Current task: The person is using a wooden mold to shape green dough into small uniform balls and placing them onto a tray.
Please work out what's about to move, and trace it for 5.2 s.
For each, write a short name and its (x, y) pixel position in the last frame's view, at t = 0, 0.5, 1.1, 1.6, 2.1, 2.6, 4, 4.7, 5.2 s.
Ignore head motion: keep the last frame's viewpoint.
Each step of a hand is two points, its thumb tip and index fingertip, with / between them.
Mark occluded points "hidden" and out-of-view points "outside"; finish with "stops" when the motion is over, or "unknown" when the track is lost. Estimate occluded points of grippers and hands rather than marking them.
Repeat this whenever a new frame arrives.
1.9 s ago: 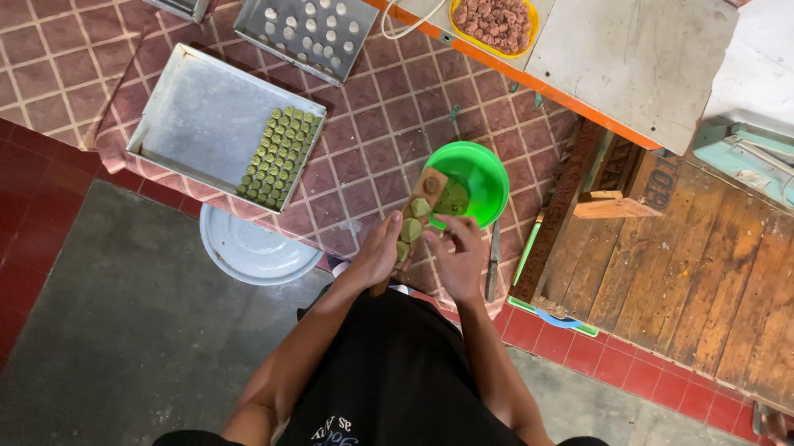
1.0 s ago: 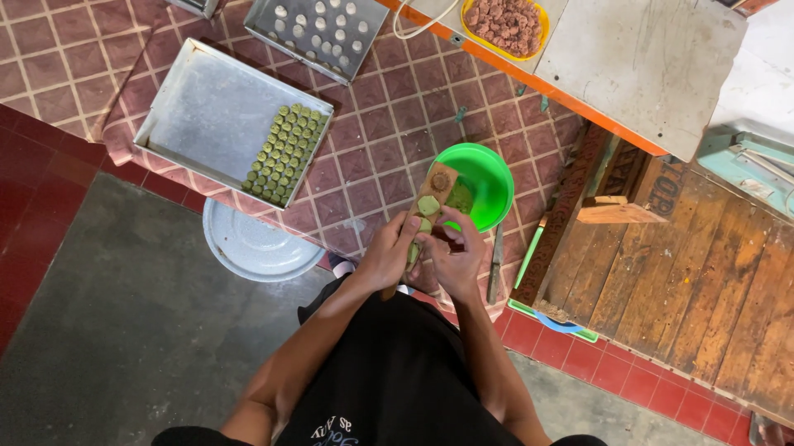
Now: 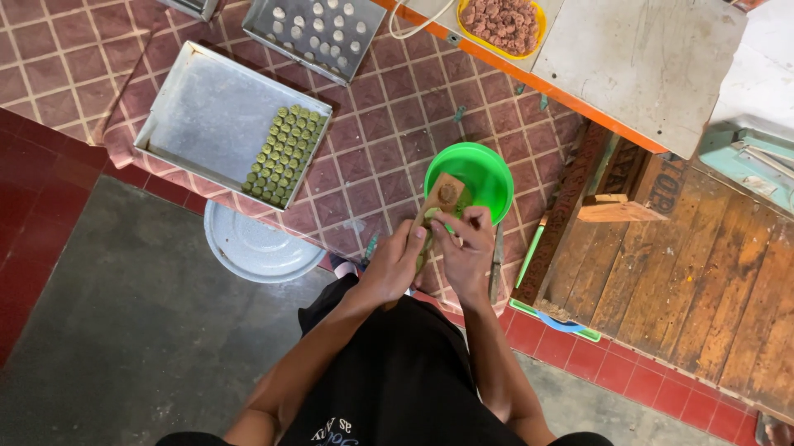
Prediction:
wooden mold with four cavities: (426, 232) (423, 239) (419, 239) (387, 239) (385, 230) (379, 227) (388, 224) (387, 227) (390, 231)
green plastic bowl: (469, 186) (469, 186) (469, 186) (469, 186) (469, 186) (467, 182) (455, 214) stops
large lump of green dough: (463, 199) (463, 199) (463, 199) (463, 199) (452, 186) (449, 190) (439, 213) stops
small round green dough piece: hidden hidden hidden (380, 265) (379, 256) (376, 252) (382, 248) (382, 252) (385, 256)
small round green dough piece: hidden hidden hidden (386, 242) (383, 234) (378, 228) (386, 226) (386, 229) (389, 234)
small round green dough piece: (433, 216) (432, 225) (426, 223) (394, 218) (392, 210) (384, 206) (393, 203) (393, 207) (396, 210)
left hand: (422, 227)/(426, 242) (426, 232)/(424, 237) (431, 228)/(430, 243) (374, 216)/(394, 241) (365, 207)/(393, 235) (359, 204)/(385, 232) (374, 199)/(395, 224) (373, 203)/(392, 229) (376, 206)/(394, 232)
right hand: (433, 226)/(440, 210) (453, 219)/(455, 184) (439, 221)/(460, 187) (480, 198)/(485, 195) (434, 213)/(449, 180) (437, 209)/(440, 179) (447, 215)/(447, 208) (439, 230)/(438, 209) (443, 217)/(442, 210)

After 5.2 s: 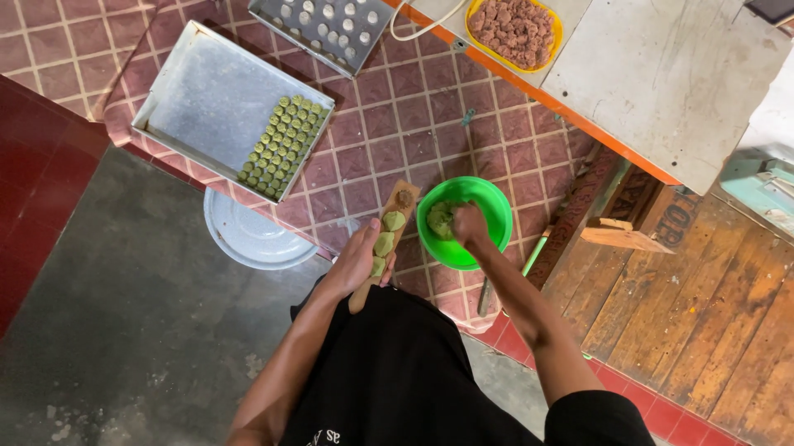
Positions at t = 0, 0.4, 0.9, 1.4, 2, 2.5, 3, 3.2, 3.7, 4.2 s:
wooden mold with four cavities: (386, 242) (391, 260) (405, 281) (426, 290) (436, 293) (437, 294) (442, 294) (445, 293) (442, 290) (450, 292)
green plastic bowl: (465, 223) (472, 223) (478, 231) (478, 236) (483, 245) (487, 252) stops
large lump of green dough: (443, 219) (451, 222) (458, 227) (465, 233) (475, 238) (482, 244) stops
small round green dough piece: (378, 266) (384, 285) (399, 305) (422, 314) (429, 316) (429, 317) (433, 317) (434, 315) (433, 311) (440, 313)
small round green dough piece: (385, 244) (390, 261) (404, 282) (426, 291) (435, 294) (436, 295) (440, 295) (443, 294) (441, 291) (450, 293)
small round green dough piece: (393, 221) (398, 238) (411, 259) (434, 269) (445, 272) (447, 274) (452, 274) (454, 273) (452, 272) (461, 273)
small round green dough piece: hidden hidden hidden hidden (484, 235) (490, 229) (485, 236) (491, 234) (489, 236) (480, 260)
left hand: (372, 215)/(390, 242) (377, 235)/(395, 262) (391, 257)/(410, 281) (414, 267)/(432, 293) (425, 270)/(444, 291) (429, 270)/(441, 296) (434, 270)/(448, 296) (437, 268)/(449, 294) (437, 266)/(449, 290) (451, 270)/(457, 272)
right hand: (452, 219)/(451, 212) (455, 229)/(463, 210) (471, 227)/(471, 223) (481, 231)/(478, 224) (484, 233)/(484, 224) (501, 229)/(492, 216) (494, 233)/(485, 230) (499, 230)/(490, 233) (500, 244)/(490, 229) (487, 267)/(488, 256)

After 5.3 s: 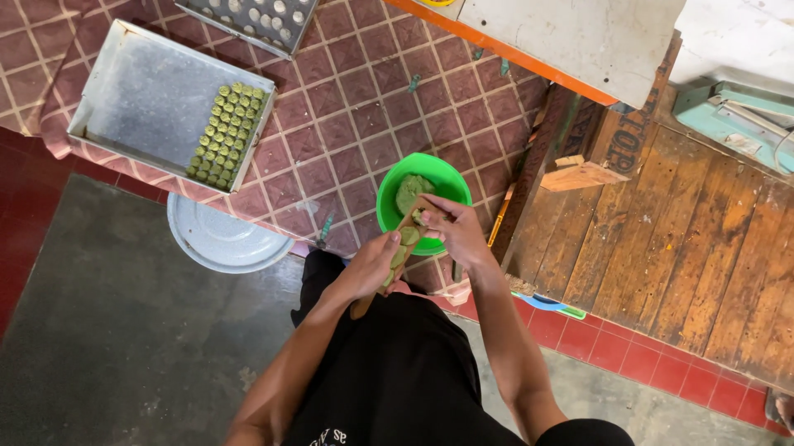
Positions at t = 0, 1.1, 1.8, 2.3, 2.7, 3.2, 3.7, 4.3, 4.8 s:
wooden mold with four cavities: (398, 253) (399, 254) (396, 254) (401, 255) (399, 254) (389, 269) (354, 244) (328, 237) (326, 239)
dark-handled knife: (455, 263) (455, 263) (455, 263) (455, 263) (455, 263) (465, 250) (469, 244) (443, 255) (416, 256)
small round green dough piece: hidden hidden hidden (386, 280) (385, 277) (377, 289) (347, 263) (323, 242) (324, 241)
small round green dough piece: (398, 256) hidden hidden (399, 259) (397, 256) (389, 270) (357, 249) (331, 231) (334, 231)
small round green dough piece: (409, 235) (410, 237) (408, 240) (414, 240) (413, 237) (402, 253) (361, 227) (338, 222) (343, 224)
small round green dough piece: (419, 217) (421, 217) (422, 221) (428, 222) (425, 220) (411, 239) (367, 214) (345, 212) (352, 217)
left hand: (395, 231)/(408, 251) (400, 234)/(409, 246) (400, 235)/(403, 255) (399, 231)/(406, 260) (392, 229)/(406, 257) (388, 243)/(403, 260) (356, 240)/(353, 235) (321, 230)/(334, 239) (314, 255)/(311, 268)
right hand: (423, 214)/(419, 196) (428, 209)/(416, 199) (412, 220)/(406, 203) (432, 225)/(421, 197) (457, 213)/(433, 200) (412, 235)/(409, 241) (467, 244)/(474, 244) (451, 252)/(454, 255) (446, 281)/(425, 290)

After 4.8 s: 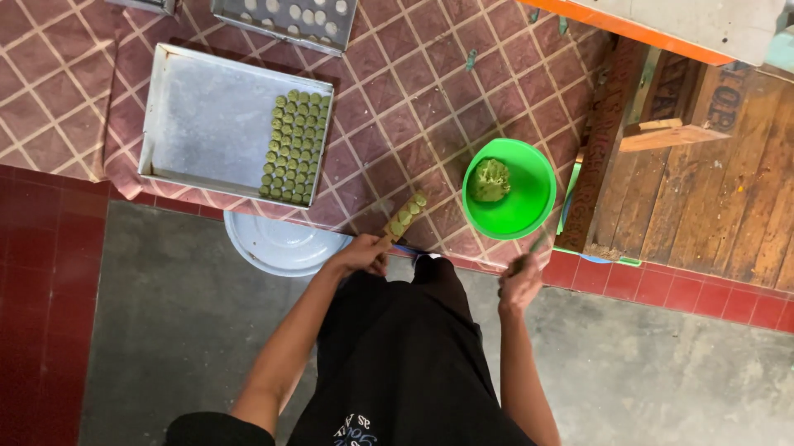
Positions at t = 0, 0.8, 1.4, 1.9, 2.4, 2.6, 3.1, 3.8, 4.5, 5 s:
dark-handled knife: (536, 245) (397, 239) (396, 233) (398, 230) (398, 230) (399, 231) (414, 223) (423, 216) (430, 214) (443, 199)
small round green dough piece: (421, 199) (419, 202) (419, 202) (418, 201) (418, 200) (417, 200) (416, 204) hidden hidden (404, 198)
left hand: (390, 243)/(387, 256) (392, 236)/(391, 242) (391, 238)/(387, 248) (393, 236)/(388, 246) (394, 237)/(385, 248) (393, 237)/(386, 248) (394, 241)/(388, 251) (392, 240)/(386, 249) (390, 236)/(379, 256) (380, 236)/(372, 247)
right hand: (536, 256)/(514, 266) (408, 248)/(421, 260) (408, 242)/(419, 254) (411, 239)/(421, 251) (411, 237)/(421, 249) (412, 236)/(422, 249) (421, 226)/(430, 241) (427, 225)/(423, 221) (431, 214)/(434, 236) (437, 210)/(440, 211)

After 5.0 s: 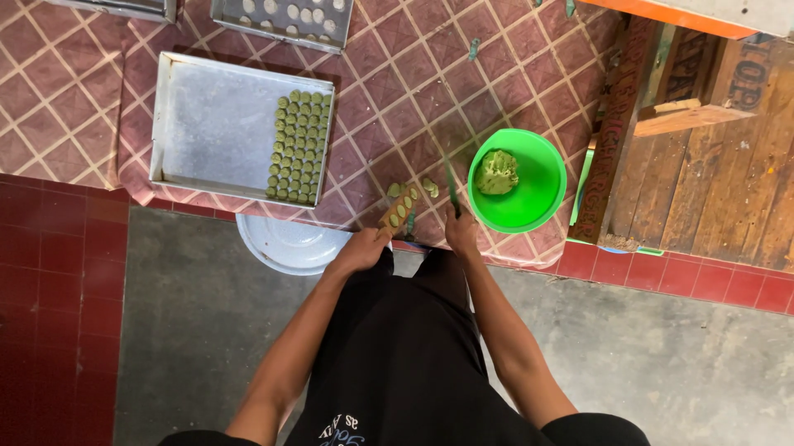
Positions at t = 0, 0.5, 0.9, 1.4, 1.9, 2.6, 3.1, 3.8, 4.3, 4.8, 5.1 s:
wooden mold with four cavities: (397, 217) (381, 200) (370, 192) (359, 188) (367, 189) (377, 188) (406, 185) (435, 162) (438, 163) (439, 155) (444, 155)
small round green dough piece: (395, 221) (376, 207) (366, 204) (355, 202) (363, 202) (370, 201) (396, 195) hidden hidden hidden hidden
small round green dough piece: (401, 211) (383, 194) (371, 188) (360, 185) (366, 186) (377, 186) (403, 182) hidden hidden (408, 158) (367, 179)
small round green dough piece: (407, 202) (391, 181) (377, 175) (365, 172) (374, 174) (384, 173) (411, 167) hidden hidden hidden hidden
small round green dough piece: (413, 193) (397, 168) (384, 162) (370, 159) (379, 162) (390, 162) (418, 156) hidden hidden hidden hidden
left hand: (389, 233)/(382, 243) (371, 225)/(367, 242) (361, 222)/(360, 238) (353, 219)/(351, 237) (360, 220)/(360, 236) (366, 217)/(361, 238) (386, 208)/(388, 233) (398, 211)/(404, 241) (386, 211)/(389, 231) stops
right hand: (448, 204)/(451, 204) (450, 217)/(468, 194) (386, 194)/(421, 164) (395, 184)/(398, 173) (402, 195)/(401, 179) (423, 179)/(429, 172) (513, 177)/(534, 169) (431, 172)/(434, 166) (430, 175)/(444, 161) (436, 168)/(445, 158) (443, 163)/(446, 158)

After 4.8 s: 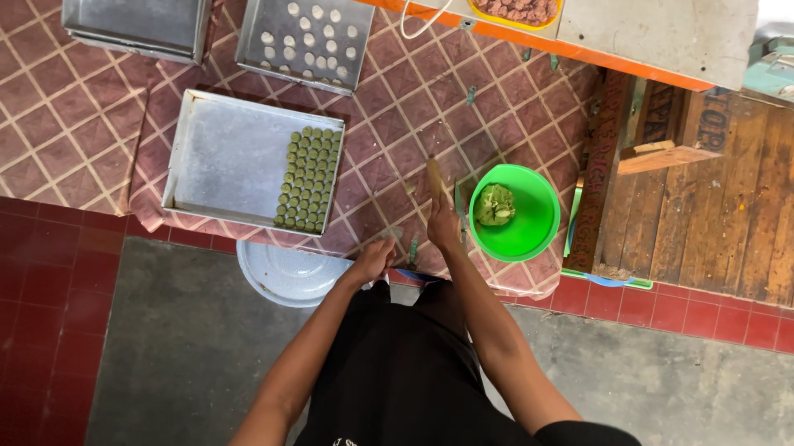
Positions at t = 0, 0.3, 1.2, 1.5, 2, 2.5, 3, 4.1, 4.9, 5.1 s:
wooden mold with four cavities: (437, 188) (441, 188) (443, 180) (437, 185) (441, 181) (440, 181) (445, 167) (442, 186) (456, 194) (462, 196)
small round green dough piece: (411, 190) (373, 209) stops
left hand: (391, 237)/(391, 257) (391, 238)/(390, 257) (391, 251)/(389, 259) stops
right hand: (434, 200)/(442, 192) (441, 196)/(442, 192) (439, 194)/(444, 197) (434, 198)/(438, 201) (442, 189)/(440, 197) (439, 187)/(446, 184) (448, 185)/(444, 192) (437, 201)/(451, 190) (456, 218)/(450, 218) (455, 235)/(464, 229)

